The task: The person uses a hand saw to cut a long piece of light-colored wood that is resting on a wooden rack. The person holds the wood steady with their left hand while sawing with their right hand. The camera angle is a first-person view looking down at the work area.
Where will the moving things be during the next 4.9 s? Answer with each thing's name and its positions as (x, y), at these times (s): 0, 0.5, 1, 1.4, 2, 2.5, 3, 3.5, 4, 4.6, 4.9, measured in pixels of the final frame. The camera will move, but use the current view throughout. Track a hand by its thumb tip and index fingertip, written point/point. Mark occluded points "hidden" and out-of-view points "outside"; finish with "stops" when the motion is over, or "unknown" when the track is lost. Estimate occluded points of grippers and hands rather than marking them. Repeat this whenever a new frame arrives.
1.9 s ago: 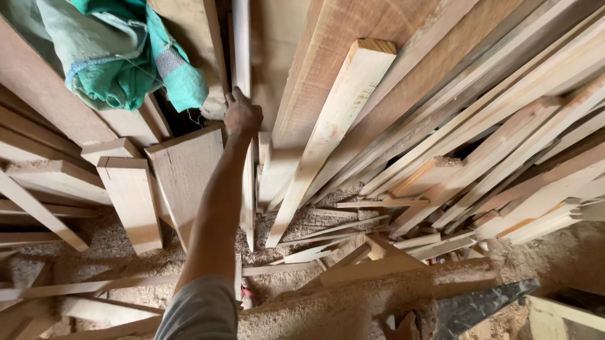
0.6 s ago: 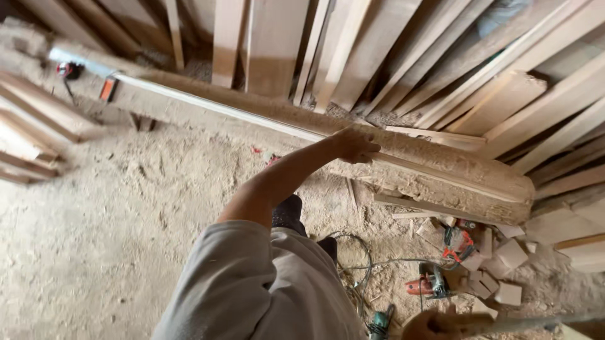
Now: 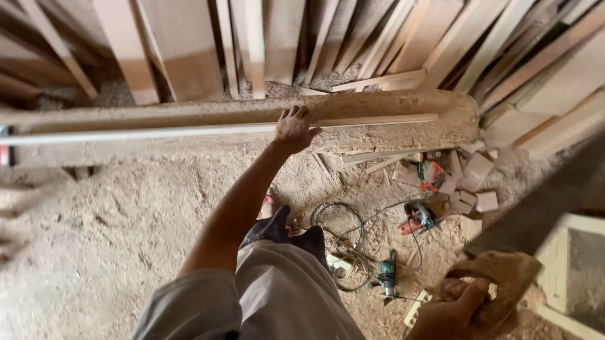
long pale wooden strip: (236, 129) (236, 127) (245, 112) (250, 109) (246, 109) (245, 112) (241, 113) (237, 108) (236, 115) (229, 117) (227, 114)
hand saw with wooden handle: (525, 227) (369, 181) (370, 175) (369, 177) (374, 174) (376, 169) (369, 148) (371, 158) (380, 169) (378, 173) (371, 160)
left hand: (320, 129)/(316, 112) (337, 112)/(334, 114) (341, 102)/(334, 107) (344, 99)/(336, 106) (337, 98)/(330, 107) (337, 104)/(329, 112) (337, 105)/(331, 110) (338, 101)/(331, 107) (332, 104)/(328, 105) (307, 117)/(309, 101) (310, 113)/(310, 102)
right hand: (482, 281)/(491, 282) (384, 242)/(395, 230) (385, 237)/(399, 224) (382, 237)/(394, 224) (399, 239)/(407, 217) (399, 229)/(413, 205) (397, 209)/(410, 190) (406, 218)/(417, 197) (415, 232)/(427, 210) (423, 230)/(430, 216) (413, 218)/(419, 204)

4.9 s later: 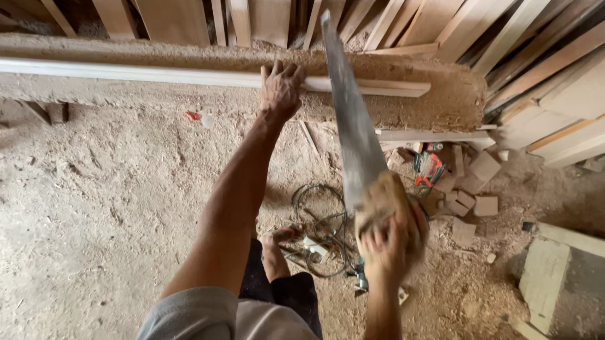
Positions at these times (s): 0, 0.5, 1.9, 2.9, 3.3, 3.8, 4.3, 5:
long pale wooden strip: (206, 77) (213, 76) (211, 76) (212, 72) (216, 80) (217, 85) (249, 89) (230, 86)
hand saw with wooden handle: (360, 149) (367, 147) (371, 163) (361, 117) (363, 151) (372, 240) (473, 229) (392, 190)
left hand: (304, 86)/(305, 73) (294, 87)/(305, 70) (306, 87)/(301, 74) (300, 77)/(303, 68) (307, 86)/(309, 68) (305, 94)/(310, 77) (331, 112)/(327, 81) (378, 277)/(367, 279)
right hand: (398, 225)/(410, 209) (409, 220)/(419, 202) (431, 239)/(435, 215) (406, 186)/(409, 177) (411, 215)/(413, 200) (420, 332)/(421, 300) outside (398, 278)/(394, 272)

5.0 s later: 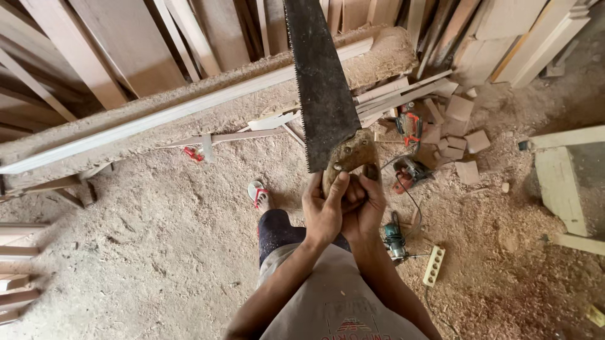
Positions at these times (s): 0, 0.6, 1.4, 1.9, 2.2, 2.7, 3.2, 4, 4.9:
hand saw with wooden handle: (327, 104) (329, 107) (342, 108) (346, 113) (351, 115) (347, 112) (335, 118) (274, 136) (231, 121)
left hand: (343, 176)/(340, 187) (332, 174)/(320, 182) (337, 175)/(324, 174) (334, 178)/(326, 174) (330, 178)/(323, 166) (330, 183)/(320, 170) (321, 188)/(312, 178) (259, 205)/(253, 194) (198, 132)/(196, 125)
right hand: (363, 175)/(361, 173) (337, 173)/(341, 163) (347, 168)/(350, 171) (345, 168)/(344, 165) (346, 173)/(347, 176) (346, 179)/(347, 184) (336, 182)/(336, 185) (274, 196)/(277, 202) (229, 202)/(245, 191)

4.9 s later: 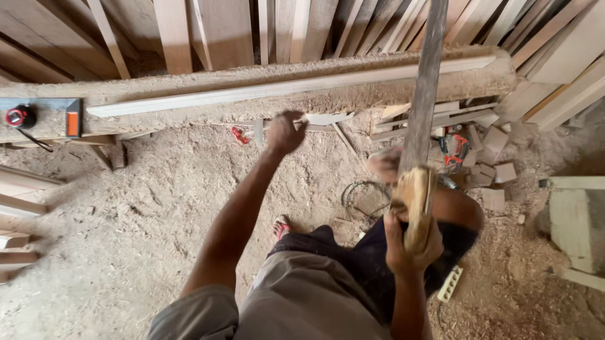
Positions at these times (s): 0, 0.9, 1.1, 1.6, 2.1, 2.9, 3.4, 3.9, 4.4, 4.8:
long pale wooden strip: (285, 89) (295, 90) (296, 89) (302, 87) (309, 90) (308, 95) (303, 92) (302, 96) (309, 95) (313, 92)
hand saw with wooden handle: (419, 137) (346, 131) (345, 131) (347, 136) (354, 137) (363, 125) (354, 114) (361, 149) (353, 108) (354, 109)
left hand: (310, 128)/(305, 119) (320, 82)/(318, 81) (320, 76)/(315, 83) (326, 76)/(316, 81) (323, 79)/(314, 84) (326, 85)/(314, 89) (308, 85)/(309, 84) (307, 87)/(310, 84) (308, 94)/(312, 88) (309, 94)/(313, 90)
right hand: (395, 212)/(410, 205) (359, 194)/(375, 177) (360, 194)/(376, 176) (358, 194)/(375, 177) (375, 191)/(381, 175) (394, 176)/(408, 154) (433, 59)/(436, 58) (440, 55)/(438, 61) (439, 63)/(440, 64) (453, 58)/(450, 59)

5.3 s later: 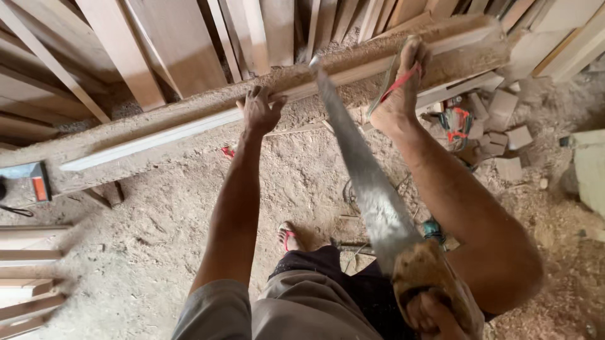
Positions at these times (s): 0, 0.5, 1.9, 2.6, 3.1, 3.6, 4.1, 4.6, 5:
hand saw with wooden handle: (383, 208) (337, 171) (327, 164) (329, 182) (324, 157) (336, 191) (328, 176) (326, 142) (323, 129)
left hand: (278, 96)/(270, 99) (291, 92)/(283, 99) (288, 92)/(283, 97) (285, 84)/(284, 90) (283, 83)/(283, 86) (287, 95)/(287, 95) (286, 93)/(289, 92) (286, 90)/(287, 92) (283, 94)/(288, 95)
right hand: (409, 47)/(404, 43) (356, 234)/(369, 210) (335, 241)/(341, 215) (313, 246)/(330, 213) (305, 229)/(317, 179) (310, 267)/(328, 231) (306, 249)/(316, 211) (308, 195)/(309, 167) (320, 186)/(320, 155)

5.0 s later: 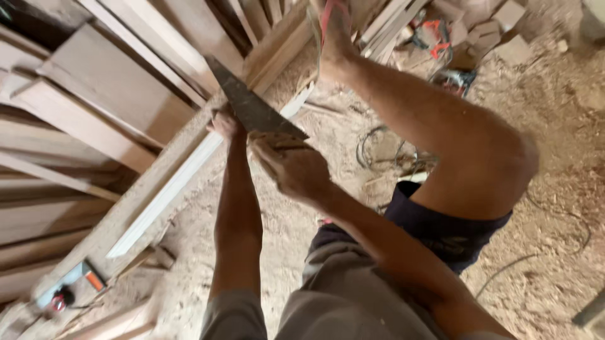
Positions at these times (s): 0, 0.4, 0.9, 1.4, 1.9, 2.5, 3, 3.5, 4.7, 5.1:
long pale wooden strip: (241, 106) (241, 103) (239, 110) (244, 104) (250, 83) (251, 83) (251, 83) (239, 85) (236, 83) (241, 83)
hand saw with wooden handle: (262, 119) (279, 132) (363, 214) (310, 163) (281, 154) (277, 159) (274, 153) (261, 131) (242, 112) (240, 102)
left hand: (237, 105)/(242, 104) (236, 105)/(243, 106) (237, 116)/(234, 104) (208, 145)/(204, 138) (222, 109)/(220, 113) (225, 104)/(223, 114) (224, 104)/(221, 116) (221, 106)/(216, 117) (207, 108)/(209, 112) (207, 112)/(209, 109)
right hand: (288, 170)/(269, 143) (303, 197)/(294, 169) (407, 267)/(416, 246) (361, 215)/(367, 188) (325, 199)/(330, 170) (321, 201)/(324, 174) (323, 192)/(323, 167) (318, 160)/(316, 130) (257, 44)/(264, 21) (240, 24)/outside

